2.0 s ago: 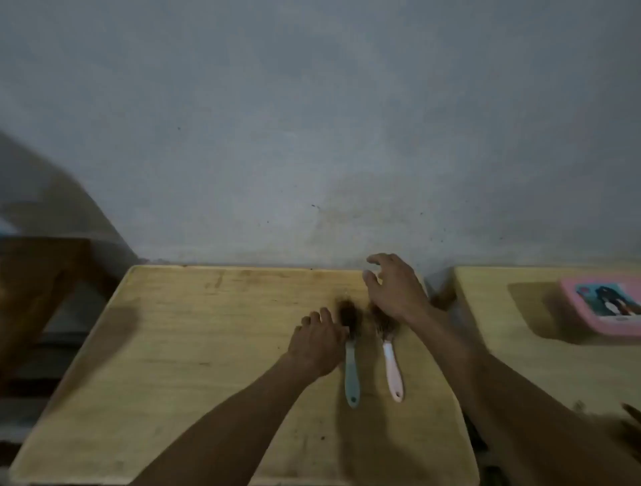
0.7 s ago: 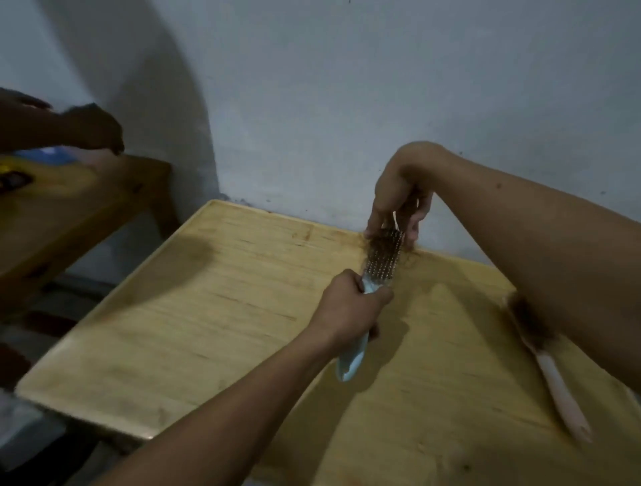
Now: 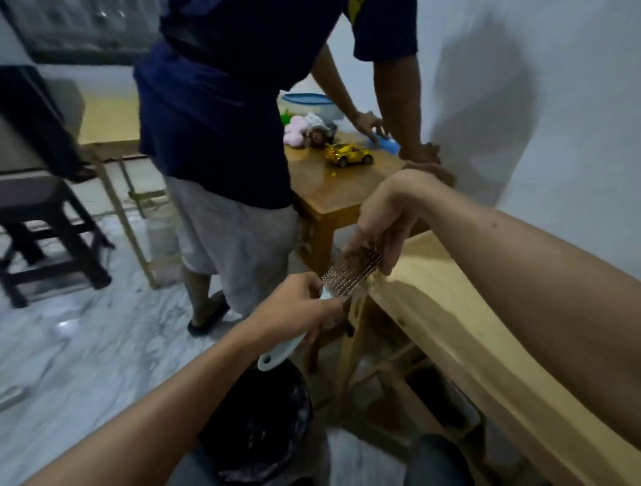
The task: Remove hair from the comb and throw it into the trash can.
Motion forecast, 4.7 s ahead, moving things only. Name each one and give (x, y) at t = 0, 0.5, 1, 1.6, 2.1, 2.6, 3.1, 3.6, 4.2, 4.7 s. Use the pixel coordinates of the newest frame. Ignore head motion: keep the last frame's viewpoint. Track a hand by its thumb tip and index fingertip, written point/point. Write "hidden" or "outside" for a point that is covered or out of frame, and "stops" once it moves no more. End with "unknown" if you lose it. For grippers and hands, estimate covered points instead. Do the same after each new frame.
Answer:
light blue hairbrush: (322, 299) (267, 376) (247, 406) (203, 436) (186, 440) (188, 423) (160, 409) (184, 395) (198, 385) (186, 386)
clump of brown hair: (355, 265) (293, 348) (265, 381) (236, 401) (222, 407) (220, 397) (202, 382) (223, 380) stops
left hand: (345, 308)/(330, 303) (293, 367)/(268, 386) (265, 395)/(237, 422) (218, 429)/(193, 454) (201, 435)/(174, 452) (201, 421)/(175, 437) (174, 403)/(148, 437) (197, 390)/(172, 413) (211, 383)/(185, 408) (200, 382)/(172, 408)
right hand: (347, 250)/(370, 260) (282, 320)/(303, 323) (264, 362)/(260, 360) (265, 338)/(266, 340) (243, 365)/(243, 366) (242, 353)/(247, 355) (270, 364)/(272, 367) (244, 377)/(245, 377) (235, 383)/(232, 360) (265, 371)/(263, 368)

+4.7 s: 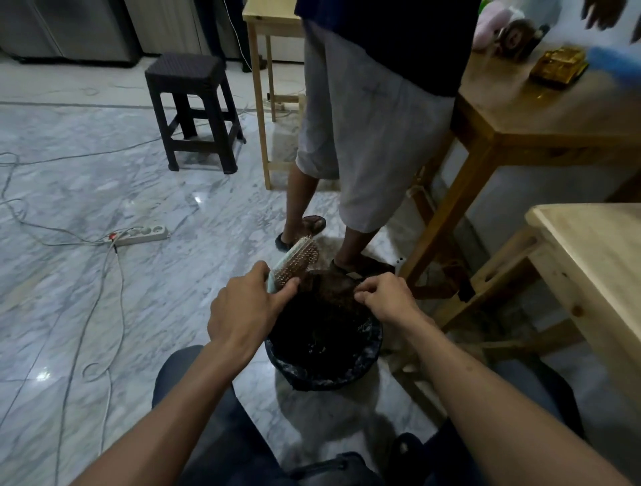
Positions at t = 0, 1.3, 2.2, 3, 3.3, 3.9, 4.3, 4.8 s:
light blue hairbrush: (284, 271) (300, 323) (314, 319) (315, 294) (307, 302) (321, 318) (310, 308) (316, 304)
black lined trash can: (324, 333) (329, 348) (332, 376) stops
clump of brown hair: (319, 281) (321, 310) (341, 324) (344, 329) (350, 333) (355, 336) (351, 345) (338, 345)
left hand: (297, 274)/(266, 287) (309, 327)/(286, 333) (323, 323)/(297, 330) (327, 301)/(294, 302) (321, 308)/(288, 313) (309, 338)/(306, 327) (296, 324)/(279, 330) (301, 323)/(285, 329)
right hand: (356, 294)/(354, 291) (336, 403)/(331, 407) (355, 336)/(355, 332) (344, 311)/(344, 314) (361, 329)/(363, 335) (353, 324)/(350, 299) (377, 323)/(377, 327) (356, 341)/(354, 294)

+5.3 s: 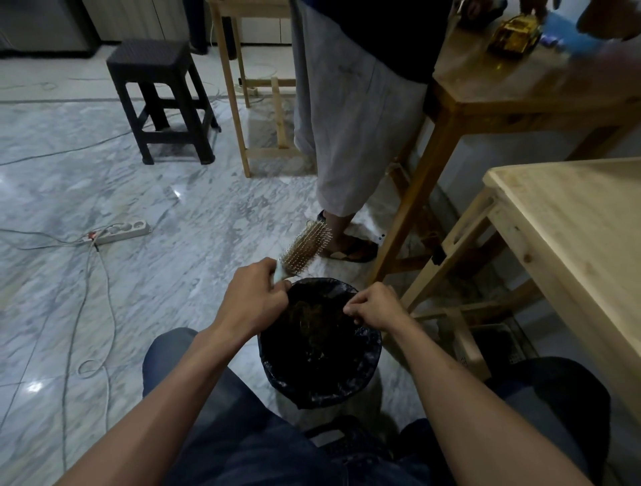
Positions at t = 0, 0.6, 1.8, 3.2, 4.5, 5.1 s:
left hand: (288, 278)/(270, 287) (287, 278)/(275, 282) (287, 280)/(281, 283) (277, 281)/(275, 274) (274, 278)/(270, 267) (275, 287)/(269, 281)
right hand: (348, 308)/(348, 312) (345, 288)/(342, 293) (329, 292)/(330, 261) (365, 287)/(359, 291) (339, 274)/(339, 282) (337, 280)/(336, 266)

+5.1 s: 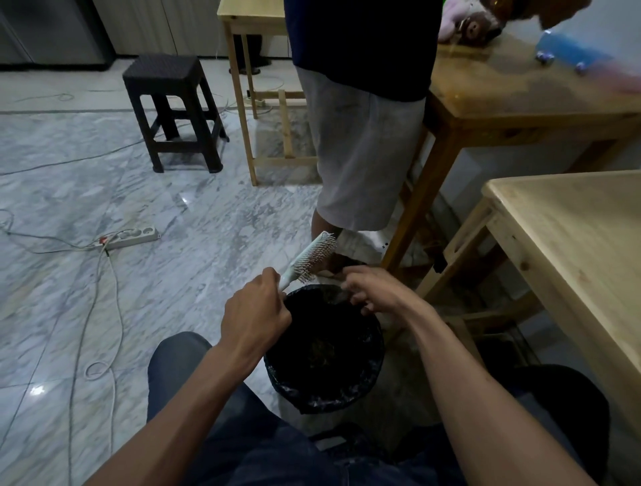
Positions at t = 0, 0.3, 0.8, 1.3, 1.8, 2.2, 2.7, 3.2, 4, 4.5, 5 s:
light blue hairbrush: (298, 266) (292, 259) (296, 259) (281, 266) (289, 259) (297, 263) (295, 265) (306, 273) (302, 275) (302, 283) (290, 265)
left hand: (281, 290)/(276, 284) (274, 283)/(268, 278) (279, 280)/(274, 275) (263, 287)/(260, 281) (274, 281)/(268, 273) (280, 283)/(276, 277) (282, 284)/(278, 276) (292, 294)/(285, 284) (281, 294)/(278, 286) (282, 304)/(276, 297) (271, 286)/(265, 277)
right hand: (340, 285)/(339, 271) (327, 280)/(325, 284) (315, 278)/(332, 254) (356, 271)/(350, 281) (347, 266)/(345, 276) (343, 251)/(334, 264) (345, 300)/(346, 309) (323, 288)/(324, 293) (334, 289)/(336, 299) (323, 278)/(337, 294) (356, 317)/(348, 316)

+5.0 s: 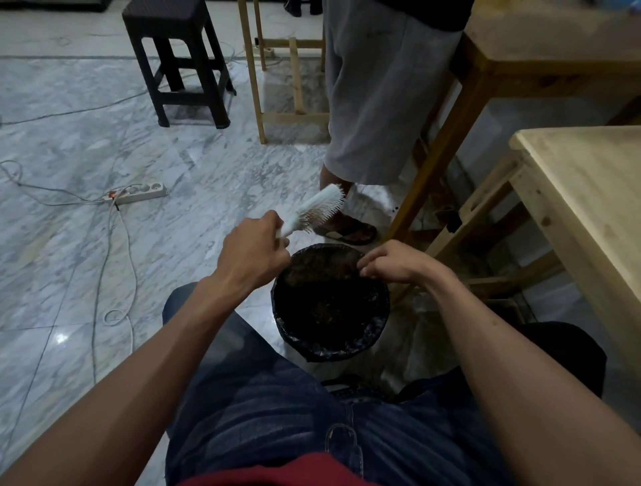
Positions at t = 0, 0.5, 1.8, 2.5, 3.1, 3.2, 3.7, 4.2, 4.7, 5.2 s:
light blue hairbrush: (302, 216) (314, 224) (301, 206) (296, 206) (303, 208) (308, 212) (313, 216) (314, 210) (309, 209) (326, 207)
left hand: (283, 236)/(277, 227) (297, 242)/(294, 233) (286, 229)/(278, 221) (280, 227)/(274, 220) (293, 231)/(285, 223) (296, 233)/(289, 228) (293, 235)/(289, 227) (300, 228)/(291, 221) (299, 227)/(291, 226) (313, 242)/(309, 221)
right hand: (366, 272)/(357, 271) (344, 251)/(344, 255) (358, 250)/(353, 252) (351, 246)/(346, 248) (358, 239)/(356, 247) (356, 235)/(352, 240) (347, 220)/(347, 228) (348, 197)/(344, 219) (354, 218)/(351, 229) (334, 212)/(331, 217)

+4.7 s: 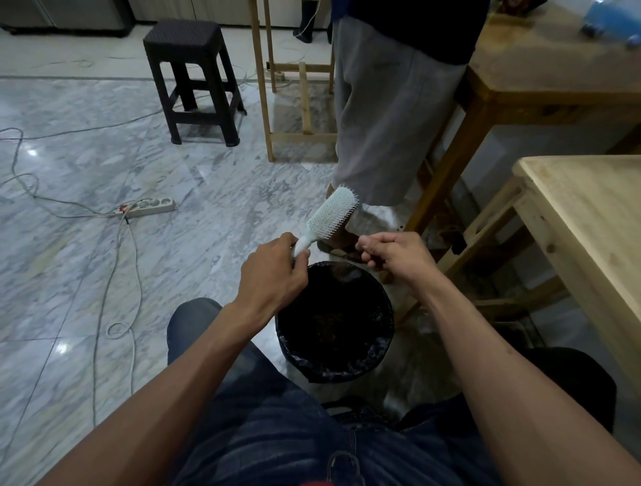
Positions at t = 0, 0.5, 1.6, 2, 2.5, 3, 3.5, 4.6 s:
light blue hairbrush: (316, 229) (332, 228) (337, 222) (313, 220) (326, 225) (312, 220) (325, 227) (328, 232)
left hand: (306, 247)/(297, 245) (319, 262)/(315, 241) (323, 253)/(311, 260) (297, 249)/(285, 256) (302, 247)/(293, 247) (289, 244)/(279, 246) (299, 249)/(290, 249) (307, 256)/(295, 258)
right hand: (359, 239)/(356, 250) (340, 233)/(337, 238) (344, 233)/(342, 235) (366, 245)/(359, 251) (339, 235)/(346, 225) (363, 240)/(359, 247) (351, 222)/(355, 226) (349, 230)/(343, 239)

